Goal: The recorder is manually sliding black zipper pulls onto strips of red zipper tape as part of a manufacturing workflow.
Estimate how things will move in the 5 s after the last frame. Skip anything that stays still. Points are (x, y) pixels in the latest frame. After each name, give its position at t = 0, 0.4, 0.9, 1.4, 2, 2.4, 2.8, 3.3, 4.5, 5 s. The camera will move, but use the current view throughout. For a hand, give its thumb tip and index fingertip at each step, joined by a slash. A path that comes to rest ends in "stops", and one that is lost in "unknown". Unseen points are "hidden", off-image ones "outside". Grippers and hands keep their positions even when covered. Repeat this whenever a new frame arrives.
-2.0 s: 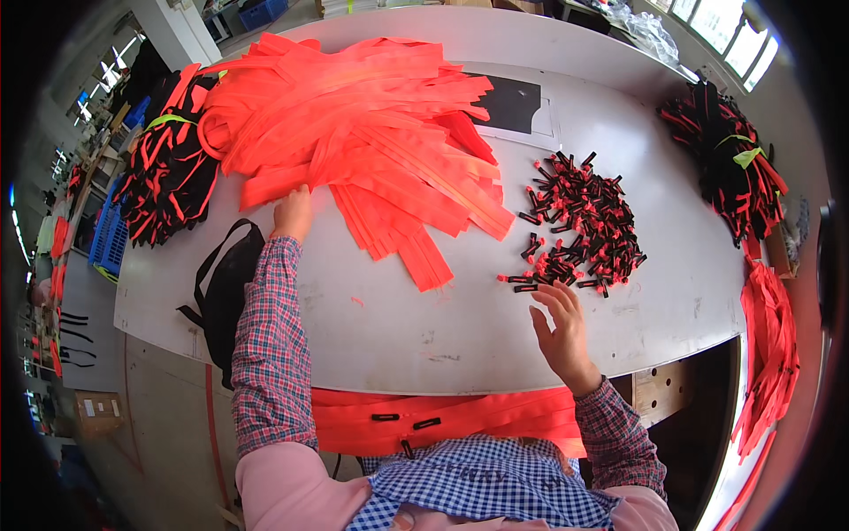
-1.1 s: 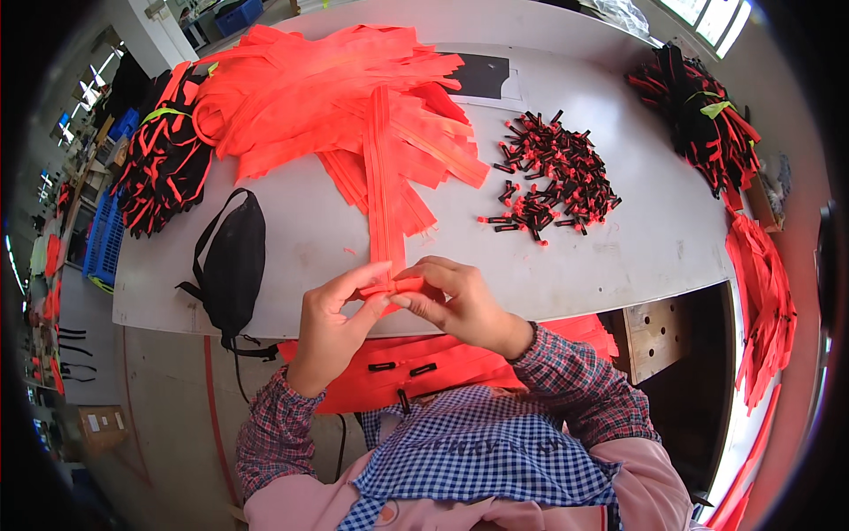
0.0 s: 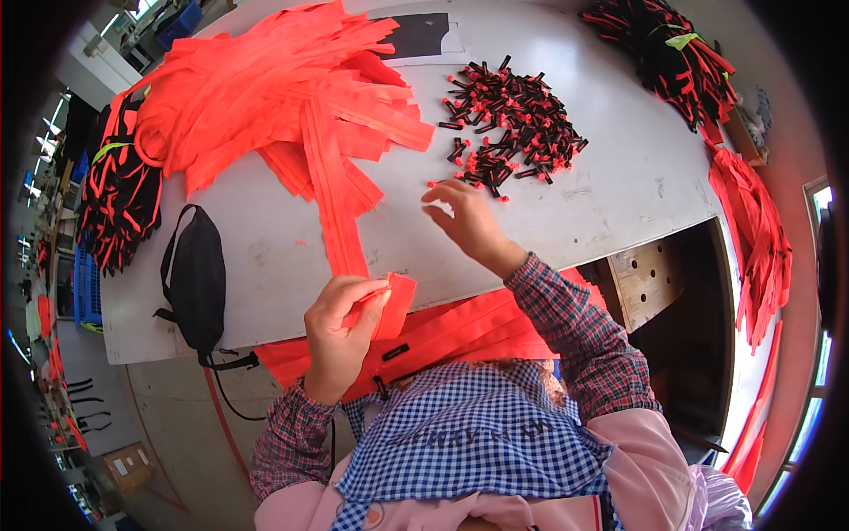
black zipper pull with red slider: (440, 185) (435, 216) (423, 285) (415, 301) (411, 330) (424, 334) (407, 339) (379, 293) (373, 331) (376, 327)
left hand: (384, 297)/(380, 282) (365, 290)/(359, 276) (396, 302)/(397, 282) (397, 307)/(396, 288) (389, 305)/(392, 269) (403, 310)/(409, 279) (398, 312)/(409, 285) (405, 324)/(405, 310) (412, 342)/(414, 327) (410, 331)/(405, 314)
right hand: (428, 211)/(429, 201) (437, 180)/(440, 176) (417, 308)/(426, 284) (415, 326)/(408, 289) (417, 299)/(414, 300) (422, 302)/(430, 302) (417, 310)/(424, 308) (415, 329)/(410, 306) (413, 352)/(420, 334) (414, 333)/(417, 316)

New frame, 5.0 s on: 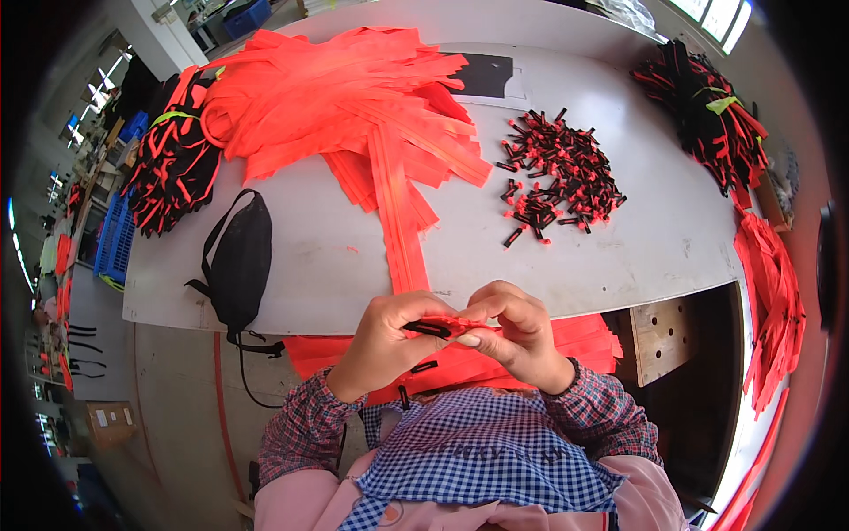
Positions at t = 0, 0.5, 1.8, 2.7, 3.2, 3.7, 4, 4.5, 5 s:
red zipper tape strip: (402, 246) (358, 254) (479, 232) (432, 353) (452, 352) (472, 345) (475, 346) (472, 353) (467, 353)
black zipper pull with red slider: (427, 328) (437, 319) (594, 227) (476, 351) (493, 345) (509, 339) (510, 340) hidden hidden
black zipper pull with red slider: (513, 236) (513, 236) (513, 236) (513, 236) (513, 236) (510, 237) (496, 243) (463, 311) (458, 308)
left hand: (455, 337)/(454, 322) (469, 357)/(462, 315) (334, 263)/(329, 249) (421, 307)/(424, 280) (437, 322)/(447, 310) (414, 307)/(417, 290) (418, 298)/(419, 283) (445, 312)/(454, 294) (443, 322)/(448, 302)
right hand: (461, 338)/(466, 324) (472, 313)/(486, 308) (721, 207)/(711, 195) (436, 300)/(432, 294) (446, 288)/(447, 308) (520, 224)/(532, 228) (516, 243)/(516, 241) (468, 321)/(468, 298) (458, 329)/(453, 293)

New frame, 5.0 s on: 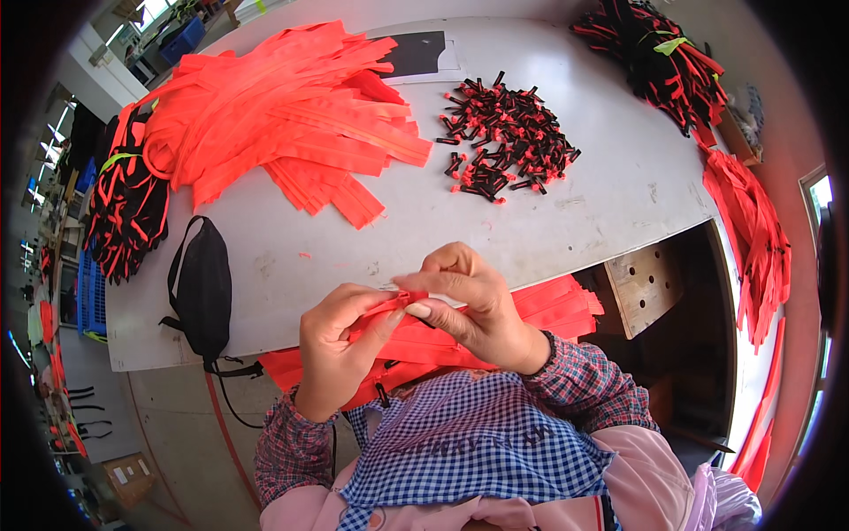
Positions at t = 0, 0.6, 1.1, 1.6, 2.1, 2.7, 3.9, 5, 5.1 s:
red zipper tape strip: (422, 345) (421, 347) (422, 349) (404, 360) (398, 365) (393, 365) (450, 244) (432, 343) (432, 343)
black zipper pull with red slider: (403, 300) (382, 332) (405, 343) (391, 325) (392, 338) (411, 366) (397, 307) (398, 349) (398, 349)
left hand: (392, 316)/(392, 296) (378, 307)/(383, 274) (397, 322)/(399, 289) (382, 330)/(385, 309) (385, 339)/(388, 325) (406, 347)/(401, 331) (404, 314)/(402, 301) (364, 315)/(362, 290) (363, 312)/(360, 288)
right hand: (407, 322)/(393, 285) (411, 312)/(406, 313) (408, 312)/(408, 312) (403, 342)/(399, 320) (401, 351)/(397, 330) (404, 362)/(410, 340) (687, 42)/(660, 39) (466, 216)/(459, 192) (466, 220)/(458, 198)

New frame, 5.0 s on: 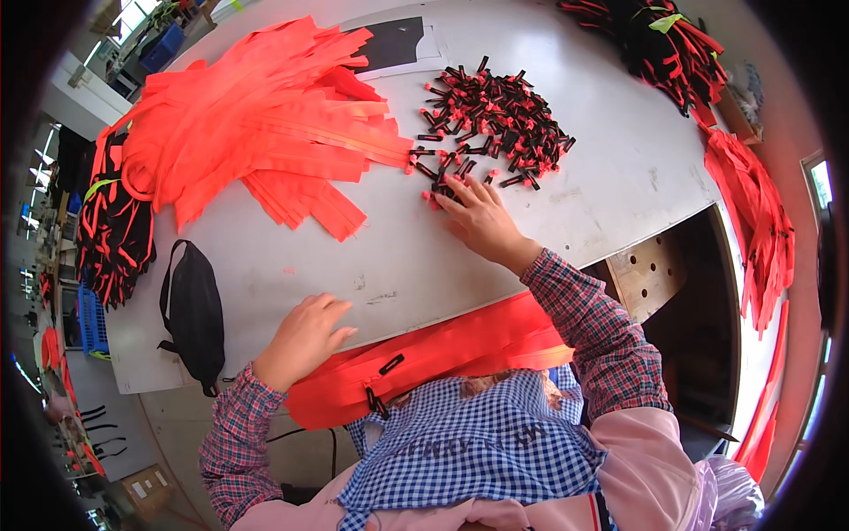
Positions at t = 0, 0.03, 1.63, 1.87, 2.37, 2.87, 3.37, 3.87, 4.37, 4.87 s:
red zipper tape strip: hidden hidden (278, 125) (268, 197) (262, 264) (304, 286) (312, 281) (308, 268) (311, 286) (308, 289)
black zipper pull with red slider: hidden hidden hidden hidden hidden hidden hidden (445, 232) (415, 324) (431, 331)
left hand: (352, 335)/(348, 309) (351, 332)/(346, 306) (330, 141)/(320, 138) (336, 237)/(323, 233) (377, 336)/(376, 318) (407, 347)/(409, 336) (394, 344)/(392, 332) (368, 321)/(362, 306) (384, 335)/(386, 317) (386, 336)/(389, 319)
right hand: (454, 219)/(445, 194) (454, 223)/(445, 200) (417, 231)/(410, 205) (379, 234)/(388, 187) (398, 323)/(396, 324) (416, 310)/(416, 323) (435, 231)/(439, 225) (444, 208)/(440, 204) (405, 336)/(403, 316) (412, 335)/(409, 317)

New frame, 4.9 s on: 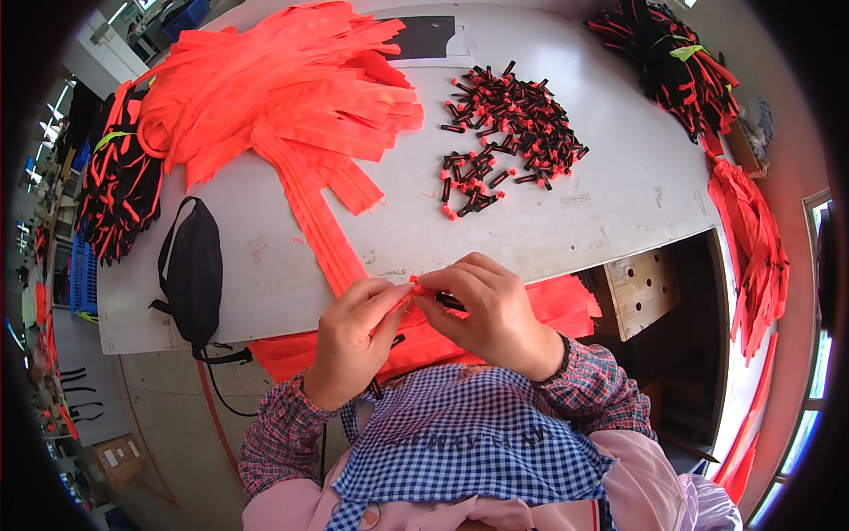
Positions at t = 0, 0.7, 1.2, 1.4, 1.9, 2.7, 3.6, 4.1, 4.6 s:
black zipper pull with red slider: (447, 300) (422, 317) (396, 331) (401, 335) (395, 340) (401, 341) (402, 337) (402, 333) hidden
left hand: (399, 303)/(406, 285) (398, 307)/(403, 273) (383, 311)/(390, 277) (389, 314)/(398, 284) (391, 320)/(402, 299) (400, 322)/(406, 294) (398, 339)/(403, 327) (404, 335)/(407, 321) (425, 323)/(414, 310)
right hand: (427, 303)/(427, 283) (426, 305)/(420, 274) (414, 311)/(403, 308) (417, 309)/(408, 308) (413, 312)/(406, 309) (414, 318)/(403, 315) (412, 352)/(410, 327) (417, 346)/(422, 327) (433, 315)/(430, 310)

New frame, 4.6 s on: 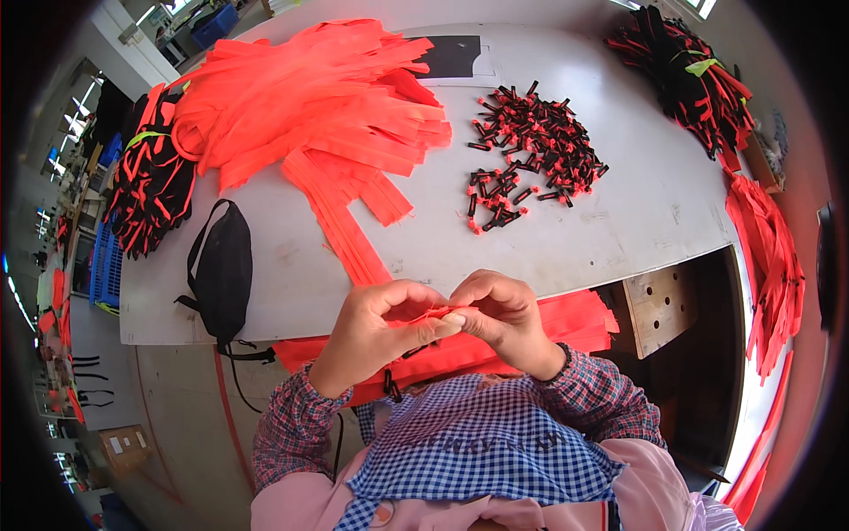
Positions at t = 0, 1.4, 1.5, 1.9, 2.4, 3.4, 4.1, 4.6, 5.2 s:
red zipper tape strip: (353, 246) (457, 333) (452, 336) (445, 338) (435, 336) (439, 352) (439, 353) (439, 351) (412, 350)
black zipper pull with red slider: hidden (495, 341) (492, 343) hidden hidden (466, 356) stops
black zipper pull with red slider: hidden hidden hidden hidden hidden (485, 255) (436, 295) (452, 323) (418, 312)
left hand: (449, 323)/(439, 312) (411, 291)/(410, 266) (416, 301)/(418, 270) (412, 302)/(417, 281) (408, 307)/(417, 294) (374, 291)/(372, 278) (421, 314)/(425, 295) (420, 314)/(422, 296) (408, 296)/(408, 278)
right hand: (457, 316)/(454, 313) (442, 296)/(443, 259) (424, 299)/(424, 279) (426, 299)/(427, 296) (421, 289)/(422, 292) (476, 238)/(482, 237) (439, 316)/(441, 294) (446, 317)/(442, 289) (431, 366)/(436, 343)

